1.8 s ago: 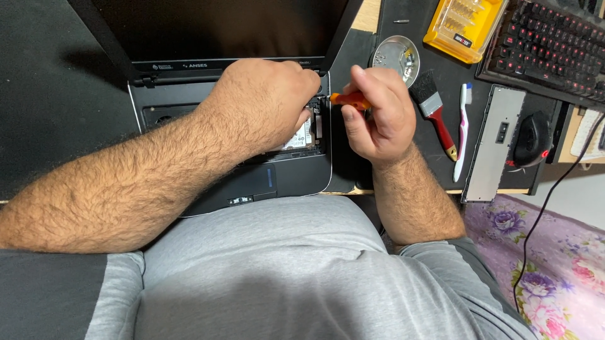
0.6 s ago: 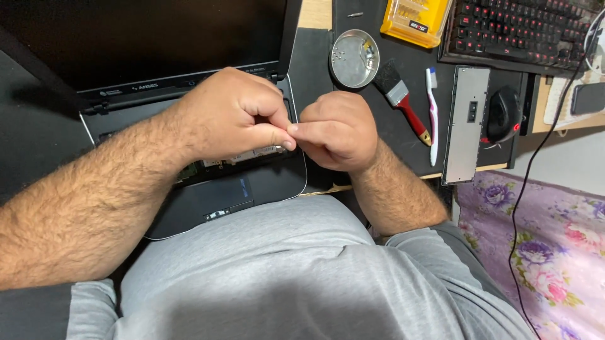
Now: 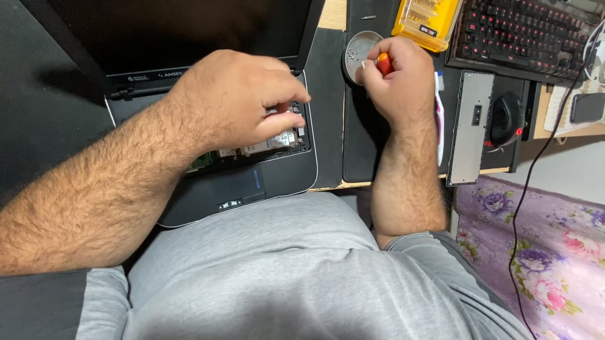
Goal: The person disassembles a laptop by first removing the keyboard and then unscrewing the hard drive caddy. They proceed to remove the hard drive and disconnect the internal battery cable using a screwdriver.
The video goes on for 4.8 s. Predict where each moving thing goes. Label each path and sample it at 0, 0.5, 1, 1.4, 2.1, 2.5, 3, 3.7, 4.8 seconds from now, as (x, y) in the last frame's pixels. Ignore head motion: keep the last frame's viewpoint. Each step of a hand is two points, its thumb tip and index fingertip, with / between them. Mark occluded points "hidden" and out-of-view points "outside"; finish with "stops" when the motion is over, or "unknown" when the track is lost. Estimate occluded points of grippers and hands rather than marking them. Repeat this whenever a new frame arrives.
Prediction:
orange-handled screwdriver: (384, 63) (421, 73) (342, 154) (338, 153) (330, 168) (332, 157) (333, 164) (330, 163) (325, 164)
left hand: (302, 121)/(305, 101) (280, 128)/(266, 125) (280, 129)/(266, 126) (282, 131)/(269, 125) (324, 154)/(317, 162) (324, 148)/(318, 148) (324, 154)/(324, 149) (322, 155)/(316, 148) (324, 158)/(316, 147)
right hand: (369, 66)/(372, 62) (407, 67)/(417, 69) (329, 161)/(334, 148) (323, 156)/(330, 145) (340, 174)/(312, 153) (332, 159)/(335, 144) (346, 158)/(327, 156) (328, 167)/(323, 148) (328, 166)/(324, 149)

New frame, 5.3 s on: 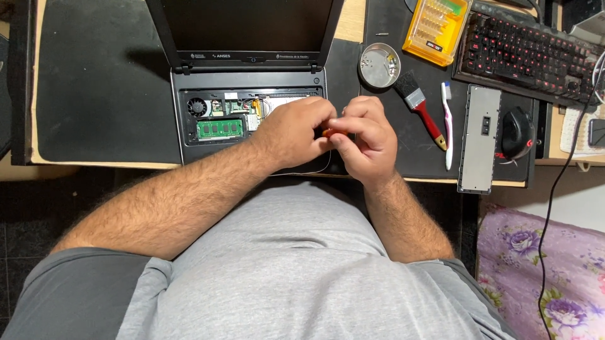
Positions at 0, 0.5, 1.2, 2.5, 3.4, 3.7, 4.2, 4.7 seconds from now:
orange-handled screwdriver: (331, 133) (328, 134) (331, 129) (381, 129) (385, 103) (380, 66) (356, 70) (264, 118)
left hand: (336, 139)/(329, 128) (333, 141)/(327, 127) (330, 137)/(329, 133) (327, 135)/(321, 133) (323, 124)/(323, 126) (240, 105)/(237, 114) (195, 128)/(191, 129) (198, 131)/(199, 124)
right hand: (331, 136)/(329, 122) (328, 137)/(324, 124) (335, 131)/(326, 116) (361, 128)/(372, 119) (369, 92)/(368, 95) (366, 69)/(371, 65) (351, 76)/(347, 58) (262, 122)/(258, 113)

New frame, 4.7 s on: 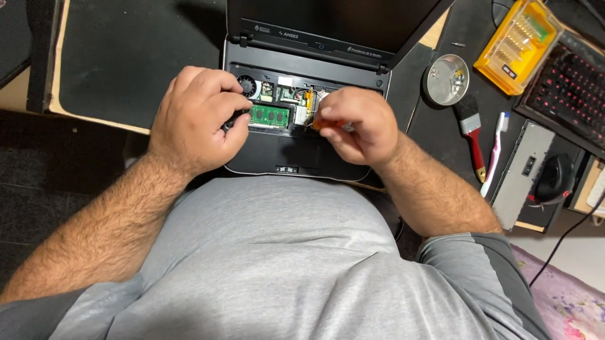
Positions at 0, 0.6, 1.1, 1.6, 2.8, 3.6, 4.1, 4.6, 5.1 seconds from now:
orange-handled screwdriver: (328, 123) (320, 123) (310, 129) (300, 136) hidden hidden hidden hidden hidden
left hand: (243, 114)/(246, 108) (247, 111)/(247, 104) (248, 111)/(247, 102) (294, 140)/(291, 132) (317, 134)/(302, 140) (302, 129)/(296, 129) (307, 129)/(302, 135) (310, 132)/(307, 135) (305, 137)/(297, 129)
right hand: (323, 125)/(323, 117) (321, 130)/(322, 117) (292, 145)/(292, 120) (290, 147)/(292, 128) (313, 137)/(291, 134) (314, 151)/(293, 133) (318, 141)/(294, 137) (321, 142)/(296, 136) (308, 149)/(293, 135)

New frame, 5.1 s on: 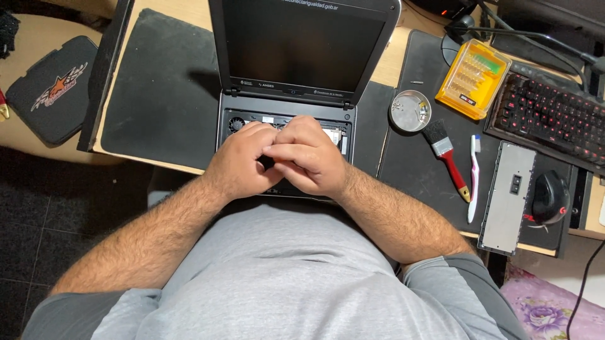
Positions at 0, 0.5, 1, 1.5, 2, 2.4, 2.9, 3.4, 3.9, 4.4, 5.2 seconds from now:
orange-handled screwdriver: hidden hidden hidden hidden hidden (287, 157) (297, 150) (300, 148) (301, 153) (297, 157) (292, 162)
left hand: (284, 162)/(276, 156) (283, 160)/(278, 154) (284, 162)/(278, 156) (285, 162)/(272, 158) (284, 157)/(273, 159) (281, 161)/(279, 153) (285, 154)/(291, 151) (284, 154)/(291, 148) (284, 155)/(286, 146) (280, 159)/(276, 145) (283, 158)/(279, 145)
right hand: (276, 165)/(263, 154) (273, 165)/(265, 160) (273, 168)/(268, 159) (272, 171)/(266, 156) (284, 162)/(269, 158) (276, 159)/(264, 146) (293, 150)/(284, 138) (301, 142)/(292, 137) (281, 163)/(279, 148) (270, 163)/(273, 151) (277, 161)/(277, 156)

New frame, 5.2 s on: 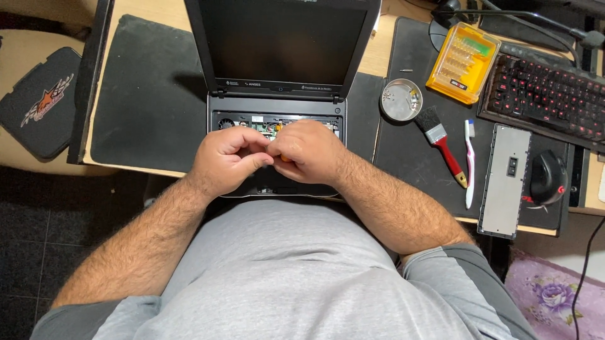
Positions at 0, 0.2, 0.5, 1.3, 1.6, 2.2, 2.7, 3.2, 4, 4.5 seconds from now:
orange-handled screwdriver: (285, 159) (284, 154) (324, 132) (427, 78) (425, 76) (428, 80) (430, 77) (386, 88) (426, 85) (300, 145)
left hand: (275, 156)/(270, 143) (273, 151)/(270, 138) (273, 152)/(273, 137) (271, 159)/(272, 151) (273, 161)/(273, 152) (273, 162)/(273, 155) (274, 163)/(273, 157) (275, 166)/(275, 159) (275, 164)/(275, 158) (278, 151)/(276, 151)
right hand: (270, 159)/(269, 154) (270, 156)/(269, 150) (272, 149)/(272, 141) (411, 65)/(411, 63) (411, 69)/(410, 71) (417, 75)/(415, 76) (417, 70)/(417, 72) (368, 81)/(369, 82) (422, 93)/(443, 70) (285, 151)/(304, 142)

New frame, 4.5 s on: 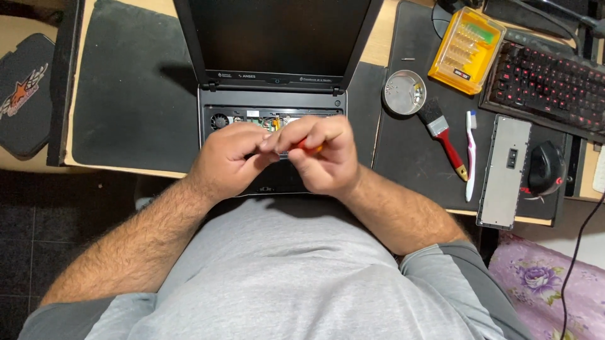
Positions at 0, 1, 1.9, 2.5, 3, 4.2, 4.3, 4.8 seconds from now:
orange-handled screwdriver: (304, 146) (305, 101) (291, 108) (266, 109) hidden (262, 113) (271, 117) (258, 118)
left hand: (279, 149)/(276, 149) (162, 14)/(163, 18) (194, 14)/(200, 27) (206, 21)/(207, 40) (205, 28)/(188, 10) (274, 115)/(258, 113) (272, 116)/(257, 111) (272, 115)/(261, 117)
right hand: (289, 153)/(309, 143) (296, 107)/(298, 87) (285, 109)/(285, 94) (271, 114)/(267, 101) (241, 107)/(239, 93) (256, 122)/(248, 108) stops

